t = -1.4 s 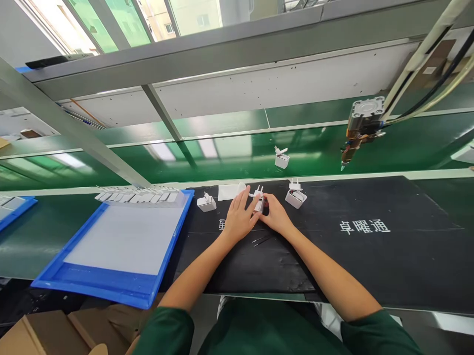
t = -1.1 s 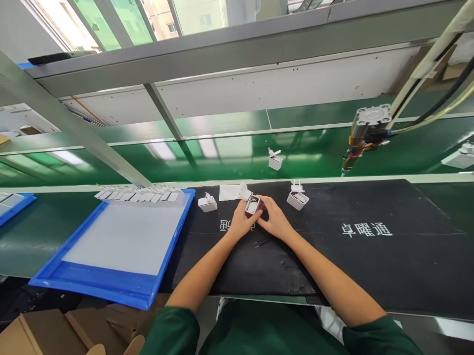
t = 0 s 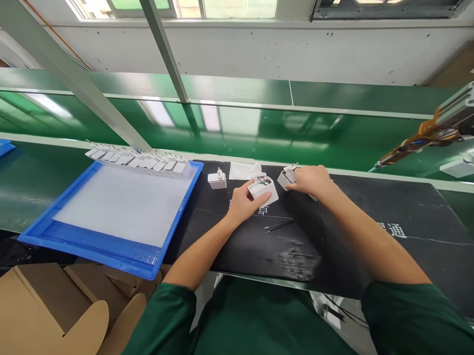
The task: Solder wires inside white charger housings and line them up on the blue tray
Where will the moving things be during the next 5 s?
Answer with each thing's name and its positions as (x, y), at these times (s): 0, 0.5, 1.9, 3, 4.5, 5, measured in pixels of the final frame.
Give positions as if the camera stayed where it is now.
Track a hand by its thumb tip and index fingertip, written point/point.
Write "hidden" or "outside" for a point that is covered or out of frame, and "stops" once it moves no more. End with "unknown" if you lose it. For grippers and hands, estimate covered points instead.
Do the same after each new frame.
white charger housing: (262, 188) (267, 196) (263, 188) (252, 182) (263, 197) (258, 197)
gold and silver pneumatic soldering tool: (437, 128) hidden (389, 136) (392, 142) (366, 127) (361, 125)
left hand: (270, 194)/(266, 186) (274, 201)/(272, 191) (272, 194)/(266, 190) (262, 185)/(258, 177) (263, 196)/(268, 186) (260, 201)/(259, 192)

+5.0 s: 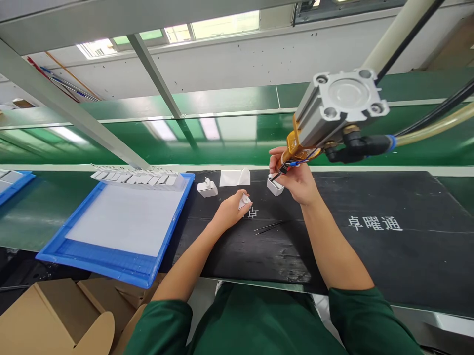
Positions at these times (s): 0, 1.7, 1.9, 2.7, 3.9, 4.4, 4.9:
white charger housing: (244, 201) hidden hidden (200, 194) stops
white charger housing: hidden hidden hidden (257, 193) (241, 195) stops
gold and silver pneumatic soldering tool: (315, 126) hidden (251, 137) (322, 137) (326, 140) (335, 159) (331, 159)

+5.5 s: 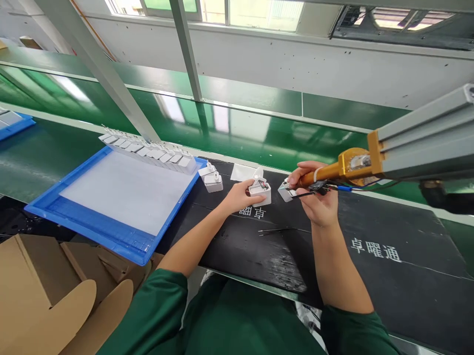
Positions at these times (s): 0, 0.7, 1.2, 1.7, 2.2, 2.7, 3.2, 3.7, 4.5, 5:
white charger housing: (287, 191) (287, 191) (287, 191) (287, 191) (292, 187) (277, 195) (273, 197) (275, 191) stops
white charger housing: (260, 191) (258, 190) (259, 195) (237, 189) (225, 188) stops
gold and silver pneumatic soldering tool: (381, 155) (377, 151) (370, 153) (367, 152) (385, 171) (373, 166) (373, 158) (380, 156) (381, 164) (385, 167)
left hand: (265, 198)/(262, 191) (260, 197)/(267, 183) (264, 199)/(263, 190) (243, 193)/(240, 174) (294, 198)/(288, 167) (282, 204)/(284, 181) (279, 208)/(276, 194) (279, 199)/(276, 187) (285, 203)/(279, 195) (284, 203)/(279, 195)
right hand: (296, 190)/(300, 167) (295, 187)/(299, 166) (297, 187)/(299, 166) (301, 189)/(299, 173) (322, 209)/(315, 197) (317, 202)/(314, 193) (307, 196)/(307, 177) (290, 191)/(300, 168) (287, 200)/(294, 173) (299, 206)/(296, 175)

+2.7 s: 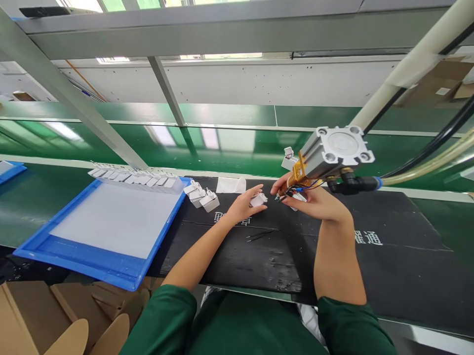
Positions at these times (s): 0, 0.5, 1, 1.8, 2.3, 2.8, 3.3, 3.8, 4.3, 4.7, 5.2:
white charger housing: (258, 200) (257, 203) (256, 197) (257, 200) (257, 199) (250, 198) (250, 198) (249, 200) (241, 203) (223, 205) (223, 205)
gold and silver pneumatic soldering tool: (315, 163) (312, 157) (312, 155) (307, 161) (312, 163) (311, 155) (307, 155) (303, 156) (302, 157) (302, 158) (303, 165)
left hand: (265, 208)/(264, 186) (264, 212)/(261, 200) (262, 204)/(258, 193) (267, 207)/(262, 200) (266, 206)/(262, 200) (254, 196)/(255, 189) (255, 202)/(254, 191) (254, 204)/(249, 194) (246, 206)/(239, 196) (203, 157)/(185, 145) unknown
right hand: (280, 200)/(278, 193) (272, 197)/(269, 180) (258, 194)/(260, 173) (252, 202)/(254, 178) (262, 206)/(258, 179) (264, 195)/(261, 173) (265, 193)/(261, 171) (265, 193)/(261, 170) (266, 193)/(262, 171) (269, 191)/(263, 170) (271, 186)/(267, 169)

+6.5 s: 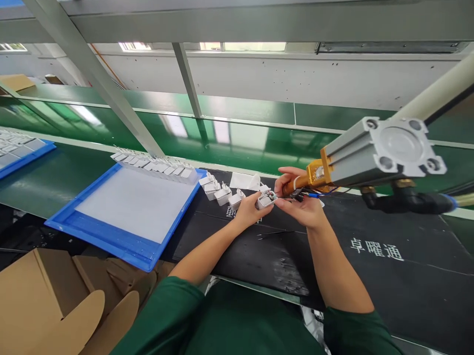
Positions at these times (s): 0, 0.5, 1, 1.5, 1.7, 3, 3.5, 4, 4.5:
white charger housing: (266, 198) (265, 197) (268, 202) (261, 198) (262, 201) (266, 207) (257, 206) (226, 206) (226, 206)
white charger housing: (423, 174) (423, 174) (423, 174) (423, 174) (423, 174) (423, 174) (423, 174) (423, 174) (253, 140)
gold and silver pneumatic soldering tool: (341, 164) (345, 160) (349, 176) (352, 176) (352, 156) (349, 150) (345, 149) (336, 154) (326, 162)
left hand: (272, 205)/(266, 203) (272, 206)/(268, 201) (281, 211)/(276, 203) (272, 205)/(267, 199) (270, 205)/(267, 199) (268, 213)/(270, 206) (260, 209)/(259, 195) (247, 185)/(233, 154) (243, 147)/(241, 139)
right hand: (275, 199)/(280, 171) (278, 198)/(281, 172) (272, 208)/(274, 181) (289, 207)/(274, 183) (296, 190)/(290, 170) (294, 184)/(295, 165) (294, 183)/(294, 165) (295, 185)/(294, 166) (295, 185)/(292, 172)

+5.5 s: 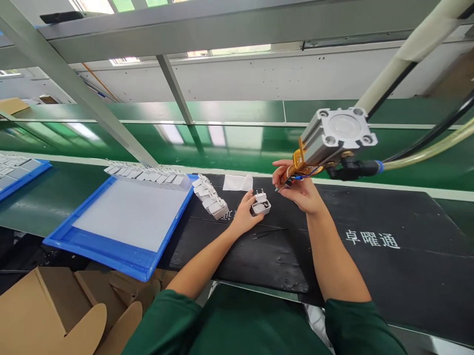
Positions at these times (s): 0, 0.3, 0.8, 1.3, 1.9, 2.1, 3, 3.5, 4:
white charger housing: (261, 205) (257, 200) (252, 199) (257, 203) (250, 200) (239, 196) (249, 204) (250, 205) (247, 200)
gold and silver pneumatic soldering tool: (315, 148) (309, 154) (303, 155) (293, 172) (302, 176) (304, 166) (320, 143) (361, 133) (381, 151)
left hand: (263, 216)/(263, 199) (266, 209)/(263, 202) (265, 207)/(261, 196) (274, 209)/(268, 201) (268, 207)/(262, 197) (257, 199)/(251, 192) (265, 213)/(259, 201) (267, 215)/(262, 204) (263, 210)/(257, 202)
right hand: (278, 190)/(275, 165) (265, 200)/(265, 174) (264, 193)/(263, 171) (255, 210)/(256, 183) (271, 213)/(261, 183) (268, 202)/(265, 176) (279, 175)/(281, 163) (318, 182)/(335, 157) (272, 242)/(269, 242)

